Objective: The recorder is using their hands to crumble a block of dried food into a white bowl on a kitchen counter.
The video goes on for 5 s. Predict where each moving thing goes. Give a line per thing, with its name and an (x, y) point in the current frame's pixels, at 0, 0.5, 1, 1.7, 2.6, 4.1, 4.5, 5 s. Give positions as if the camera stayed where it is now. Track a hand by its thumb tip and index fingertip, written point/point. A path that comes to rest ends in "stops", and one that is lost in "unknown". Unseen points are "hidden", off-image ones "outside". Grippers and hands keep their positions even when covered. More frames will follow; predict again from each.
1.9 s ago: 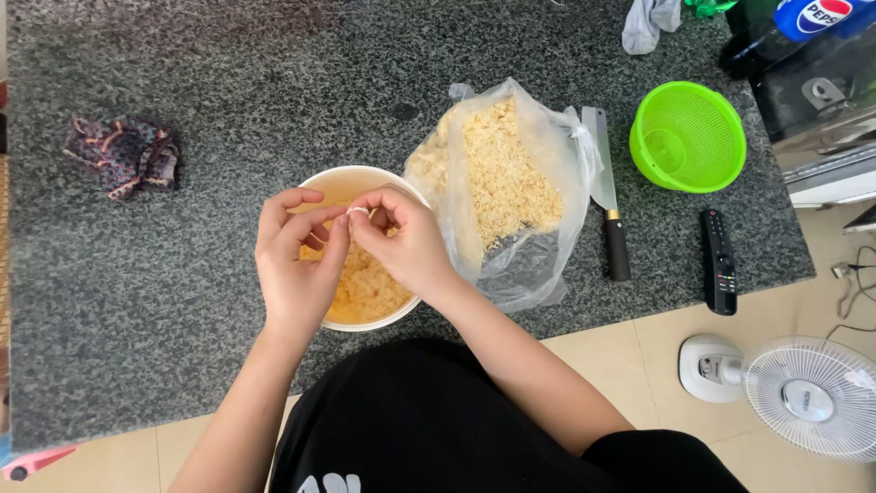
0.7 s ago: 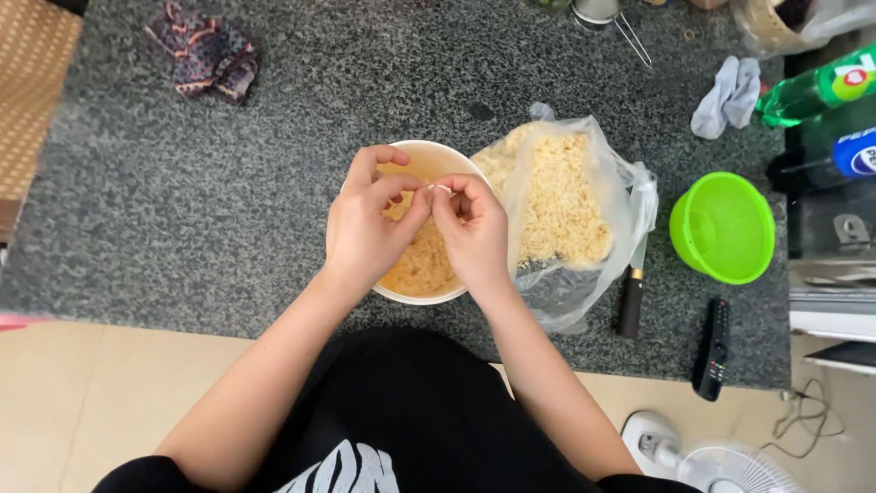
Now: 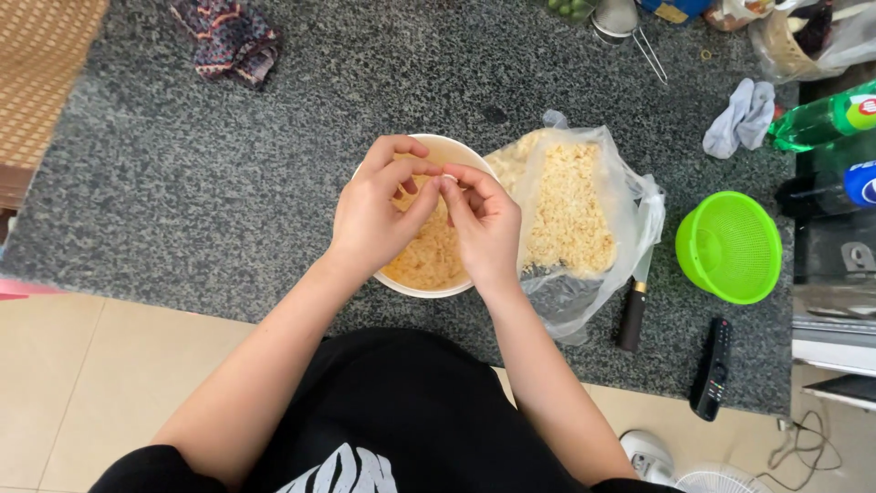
right hand: (445, 183)/(443, 170) (470, 180)/(476, 158) (462, 181)/(472, 161) (477, 177)/(462, 177) (489, 66)/(494, 61) (530, 230)/(535, 216) (520, 205)/(520, 182) (535, 200)/(543, 194)

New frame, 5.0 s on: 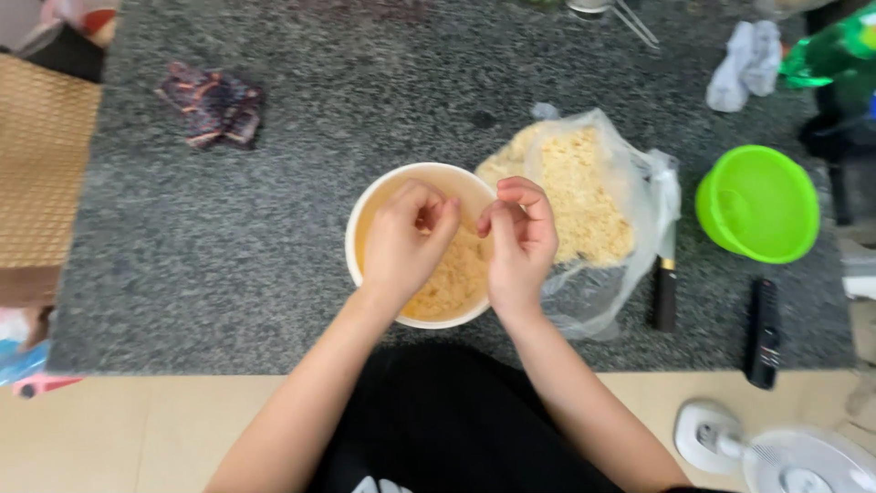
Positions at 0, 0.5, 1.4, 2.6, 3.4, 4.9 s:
small pale noodle clump: hidden hidden (568, 214) (443, 203) (453, 201) (468, 195)
left hand: (456, 206)/(438, 220) (464, 217)/(445, 228) (460, 220)/(452, 221) (422, 210)/(418, 204) (415, 214)/(421, 191) (403, 198)/(396, 192)
right hand: (493, 205)/(498, 198) (579, 237)/(584, 228) (580, 216)/(568, 209) (460, 204)/(455, 198) (471, 201)/(467, 191) (475, 199)/(471, 195)

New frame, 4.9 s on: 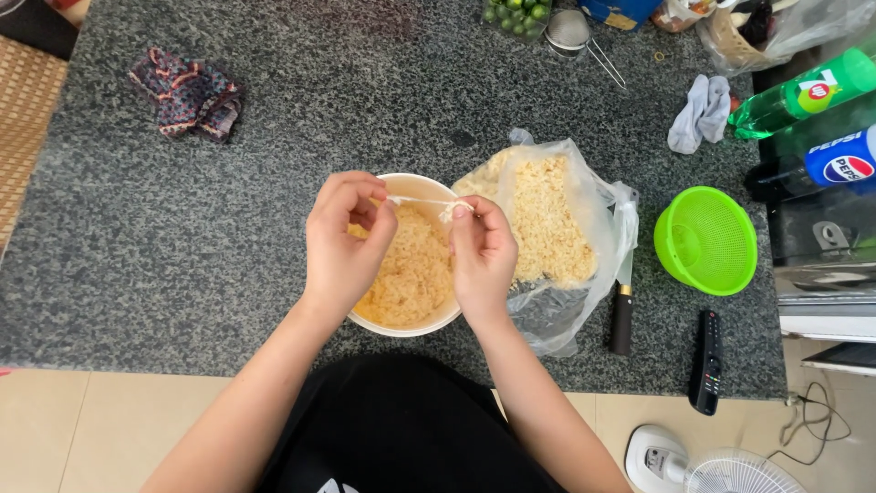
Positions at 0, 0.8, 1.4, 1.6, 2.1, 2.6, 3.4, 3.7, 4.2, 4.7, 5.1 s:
small pale noodle clump: (453, 208) (434, 216) (439, 213) (454, 208) (424, 213) (426, 211) (424, 214) (426, 214) (416, 211) (419, 216) (427, 212)
left hand: (390, 205)/(383, 199) (423, 233)/(415, 223) (416, 228)/(409, 221) (409, 218)/(402, 217) (413, 224)/(409, 217) (402, 212)/(400, 211) (413, 226)/(409, 216) (413, 225)/(408, 221) (408, 221)/(404, 218) (410, 229)/(405, 222) (407, 221)/(401, 214)
right hand: (459, 212)/(455, 209) (439, 218)/(432, 207) (445, 216)/(441, 203) (459, 213)/(457, 199) (427, 225)/(422, 206) (438, 216)/(436, 207) (438, 217)/(434, 210) (440, 218)/(437, 208) (424, 227)/(422, 217) (426, 226)/(426, 224) (440, 218)/(437, 214)

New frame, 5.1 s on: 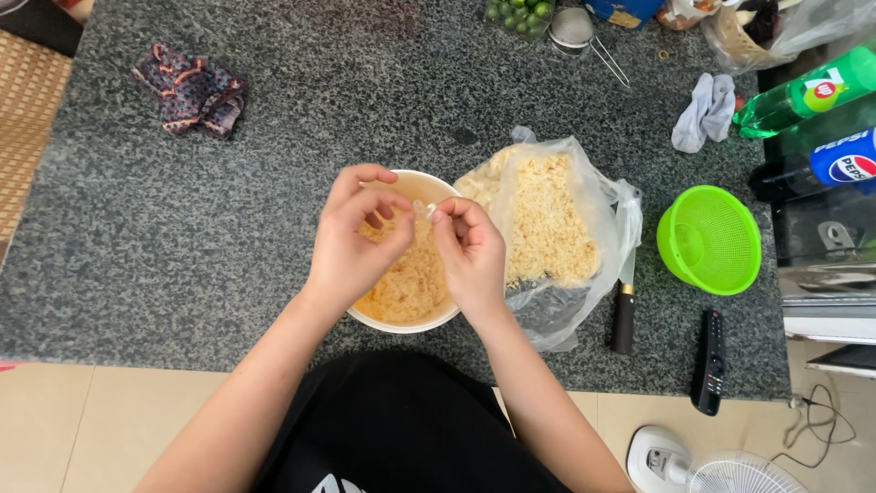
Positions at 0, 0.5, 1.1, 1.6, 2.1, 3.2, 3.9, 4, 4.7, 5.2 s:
left hand: (408, 218)/(403, 211) (402, 220)/(394, 218) (410, 221)/(408, 215) (396, 212)/(401, 199) (402, 212)/(396, 207) (409, 215)/(407, 208) (411, 220)/(404, 215) (410, 221)/(403, 217) (396, 215)/(393, 201) (397, 210)/(401, 191)
right hand: (441, 216)/(439, 212) (437, 218)/(436, 215) (432, 222)/(429, 207) (446, 208)/(454, 189) (429, 218)/(437, 190) (417, 220)/(417, 215) (421, 221)/(424, 220) (420, 224)/(423, 222) (442, 217)/(444, 211) (444, 221)/(426, 227)

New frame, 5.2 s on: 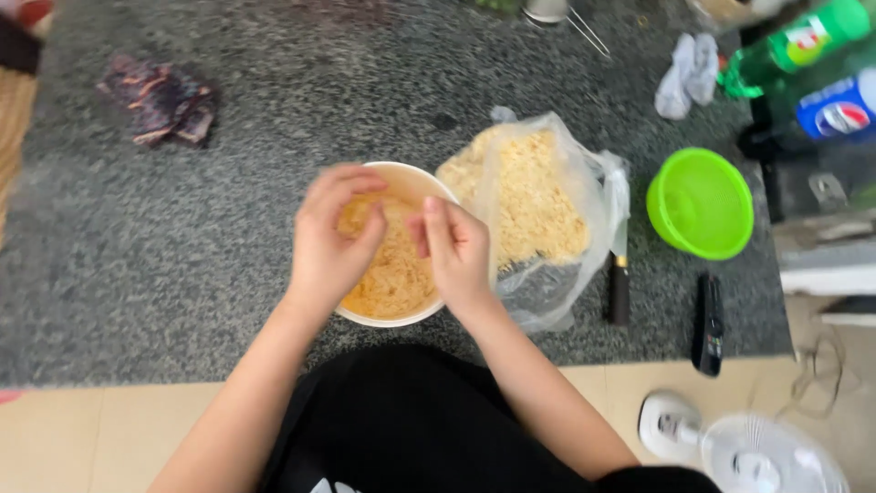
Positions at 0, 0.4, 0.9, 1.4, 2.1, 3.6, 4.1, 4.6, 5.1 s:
curly pale noodle clump: hidden hidden hidden (508, 272) (409, 207) (412, 199) (430, 197) (430, 196) (405, 199)
left hand: (376, 208)/(378, 188) (370, 205)/(375, 188) (368, 193)/(367, 188) (372, 194)/(374, 186) (408, 231)/(405, 213) (403, 215)/(400, 204) (369, 193)/(372, 186) (380, 201)/(379, 197) (400, 218)/(393, 213)
right hand: (428, 214)/(411, 221) (537, 209)/(546, 198) (486, 285)/(492, 277) (515, 273)/(515, 273) (427, 209)/(424, 202) (424, 201)/(422, 196) (445, 193)/(442, 192) (434, 197)/(431, 196) (414, 208)/(411, 202)

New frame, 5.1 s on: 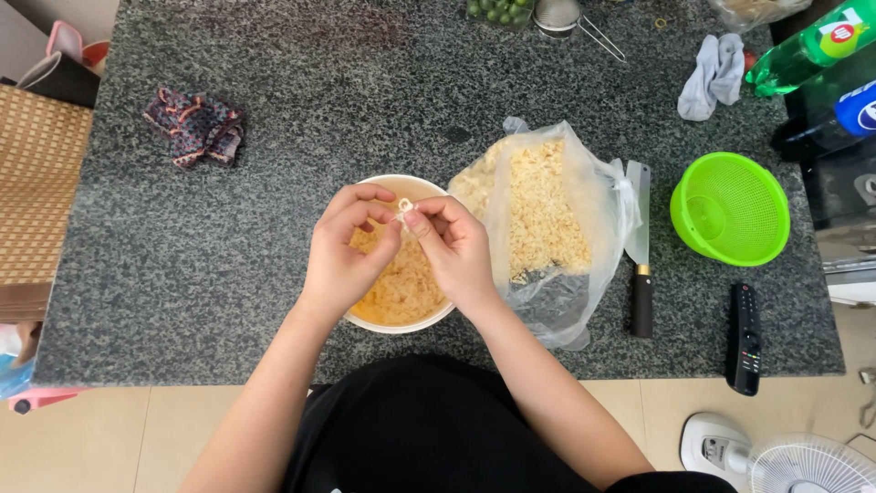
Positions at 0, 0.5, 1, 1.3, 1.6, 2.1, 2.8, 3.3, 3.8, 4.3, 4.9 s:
left hand: (397, 228)/(390, 223) (399, 227)/(394, 221) (380, 219)/(385, 202) (385, 219)/(383, 211) (384, 219)/(378, 214) (394, 226)/(389, 213) (373, 216)/(369, 208) (389, 225)/(386, 215) (394, 226)/(388, 217) (394, 228)/(387, 218) (372, 221)/(373, 208)
right hand: (413, 218)/(411, 213) (410, 219)/(409, 214) (414, 216)/(409, 210) (403, 221)/(399, 219) (408, 215)/(413, 201) (402, 221)/(403, 215) (418, 217)/(422, 214) (399, 222)/(402, 217) (400, 225)/(406, 219) (401, 224)/(406, 221) (423, 219)/(424, 230)

